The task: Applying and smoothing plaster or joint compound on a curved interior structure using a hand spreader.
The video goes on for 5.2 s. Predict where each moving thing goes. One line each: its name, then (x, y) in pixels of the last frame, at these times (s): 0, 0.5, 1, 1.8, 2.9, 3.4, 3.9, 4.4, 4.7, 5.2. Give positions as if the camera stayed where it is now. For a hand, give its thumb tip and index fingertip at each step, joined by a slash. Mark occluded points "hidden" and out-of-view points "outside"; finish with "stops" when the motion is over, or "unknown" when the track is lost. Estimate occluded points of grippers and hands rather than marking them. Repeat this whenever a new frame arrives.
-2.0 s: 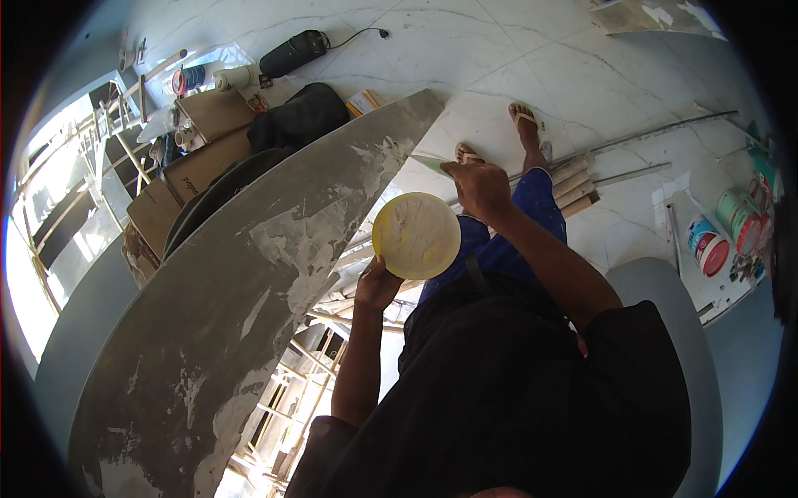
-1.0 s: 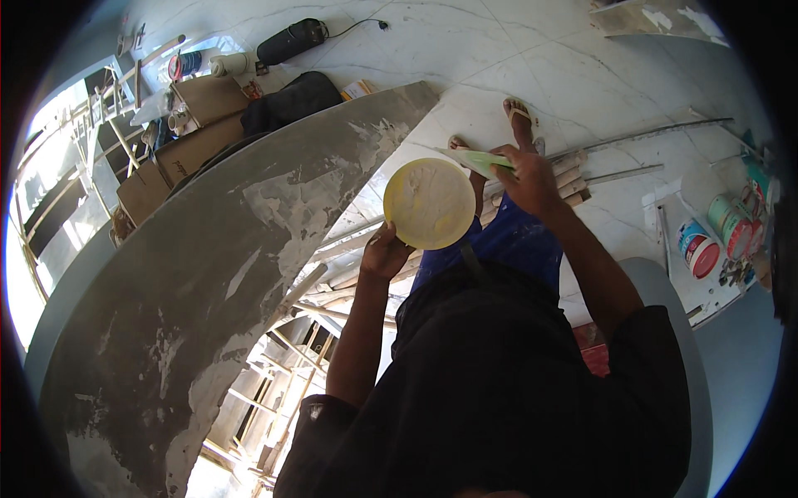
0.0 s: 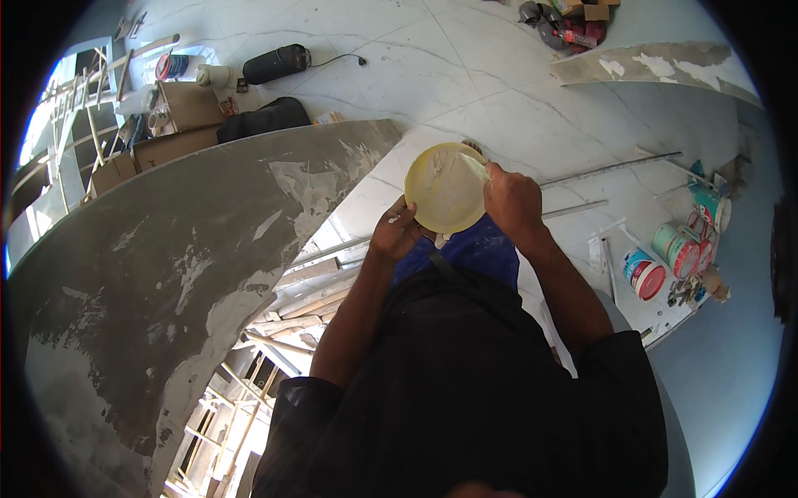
round yellow container of plaster: (446, 188) (441, 186) (420, 202) (361, 255) (364, 255) (367, 253) (382, 236) (397, 218) (426, 207) (440, 190)
green plastic hand spreader: (476, 167) (446, 169) (472, 198) (393, 173) (389, 169) (396, 163) (383, 184) (428, 193) (445, 186) (447, 187)
left hand: (411, 202)/(428, 191) (409, 201)/(425, 191) (386, 214)/(400, 203) (329, 273)/(342, 257) (333, 270)/(346, 256) (334, 268)/(347, 254) unknown
right hand: (487, 183)/(487, 170) (462, 182)/(458, 168) (479, 184)/(474, 174) (399, 185)/(398, 172) (396, 178)/(392, 166) (398, 171)/(399, 157) (397, 206)/(391, 184) (449, 199)/(446, 188) (454, 203)/(452, 198) (467, 203)/(459, 195)

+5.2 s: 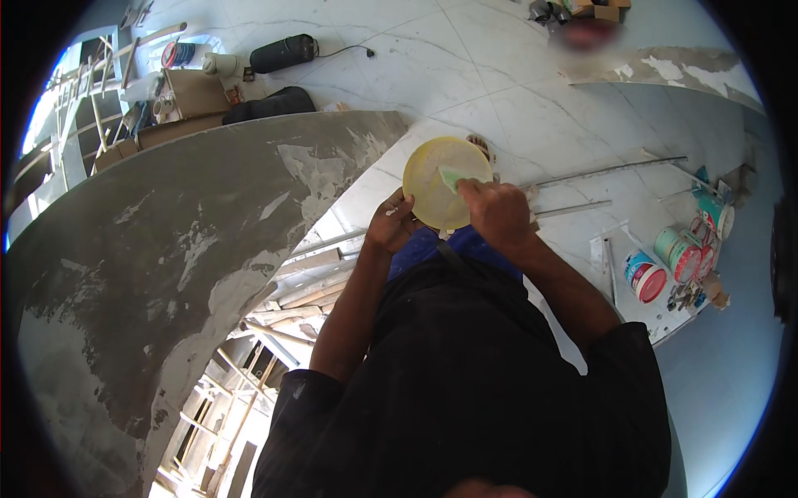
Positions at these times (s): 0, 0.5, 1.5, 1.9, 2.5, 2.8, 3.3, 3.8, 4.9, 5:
round yellow container of plaster: (446, 182) (450, 175) (440, 178) (404, 204) (363, 243) (368, 244) (371, 240) stops
green plastic hand spreader: (454, 178) (467, 161) (433, 194) (467, 177) (398, 163) (387, 170) (402, 158) (397, 166) (405, 153) (395, 150)
left hand: (409, 193)/(425, 185) (415, 191)/(429, 179) (403, 193)/(415, 181) (365, 219)/(379, 206) (329, 257)/(345, 243) (333, 257)/(350, 243) (335, 252)/(354, 239) (338, 252)/(356, 239) (336, 246)/(353, 234) (335, 245)/(353, 234)
right hand: (473, 195)/(465, 187) (482, 181)/(481, 168) (451, 205)/(449, 194) (479, 165)/(472, 157) (400, 175)/(401, 161) (397, 188)/(391, 172) (409, 167)/(412, 158) (405, 172)/(405, 160) (411, 166)/(412, 157) (403, 160)/(408, 154)

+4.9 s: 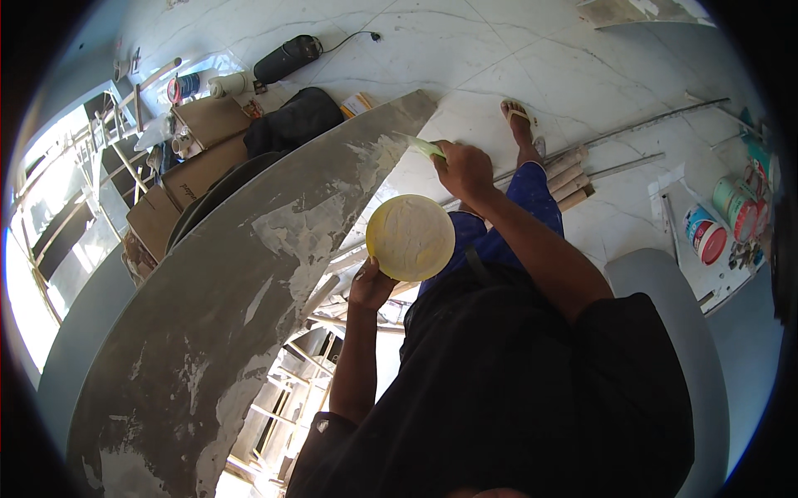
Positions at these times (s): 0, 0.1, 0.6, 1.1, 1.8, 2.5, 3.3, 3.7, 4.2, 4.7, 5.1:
green plastic hand spreader: (426, 148) (414, 147) (414, 178) (432, 149) (405, 139) (448, 163) (422, 152) (420, 142) (417, 162) (414, 132) (414, 154)
right hand: (435, 161)/(435, 150) (425, 157)/(430, 148) (424, 187)/(425, 176) (439, 150)/(438, 139) (424, 158)/(419, 141) (459, 175)/(454, 162) (435, 156)/(428, 145) (435, 148)/(430, 137) (432, 180)/(423, 164) (421, 135)/(426, 126) (423, 160)/(422, 150)

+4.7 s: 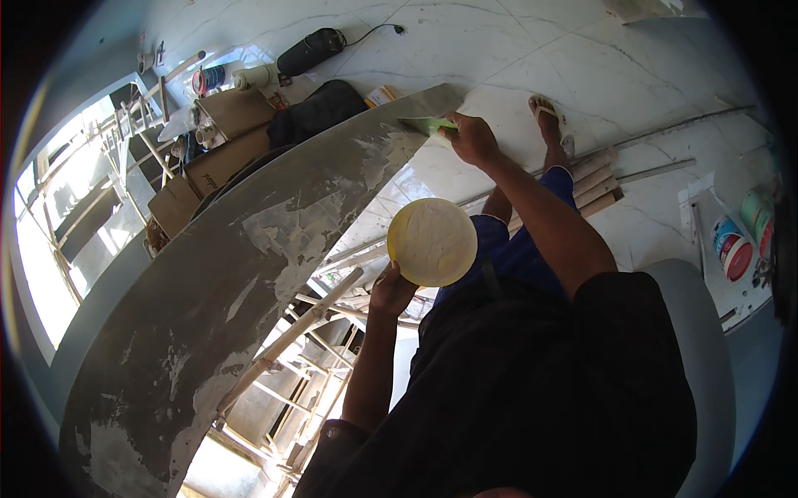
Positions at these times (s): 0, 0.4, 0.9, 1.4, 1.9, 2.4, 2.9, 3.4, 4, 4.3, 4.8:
green plastic hand spreader: (433, 127) (429, 149) (454, 149) (400, 154) (449, 170) (448, 170) (445, 169) (435, 158) (459, 146) (439, 130) (423, 162)
right hand: (440, 130)/(446, 121) (438, 156)/(439, 145) (465, 149)/(463, 137) (426, 183)/(417, 156) (468, 191)/(461, 175) (453, 160)/(460, 146) (451, 163)/(455, 149) (445, 174)/(441, 157) (469, 153)/(470, 141) (443, 129)/(450, 119) (433, 165)/(437, 151)

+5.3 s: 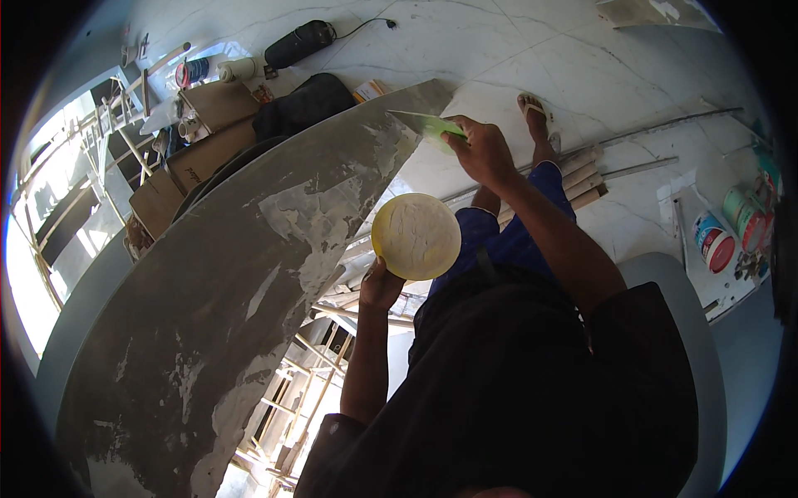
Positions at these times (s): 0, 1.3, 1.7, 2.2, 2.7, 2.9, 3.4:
round yellow container of plaster: hidden (420, 240) (420, 232) (398, 248) (405, 242) (399, 244) (398, 244)
green plastic hand spreader: (434, 128) (433, 128) (439, 173) (451, 156) (451, 150) (440, 156) (575, 149)
right hand: (444, 136)/(448, 123) (440, 131)/(445, 117) (460, 175)/(458, 163) (471, 155)/(471, 146) (464, 165)/(466, 148) (463, 162)/(466, 148) (602, 162)/(592, 138)

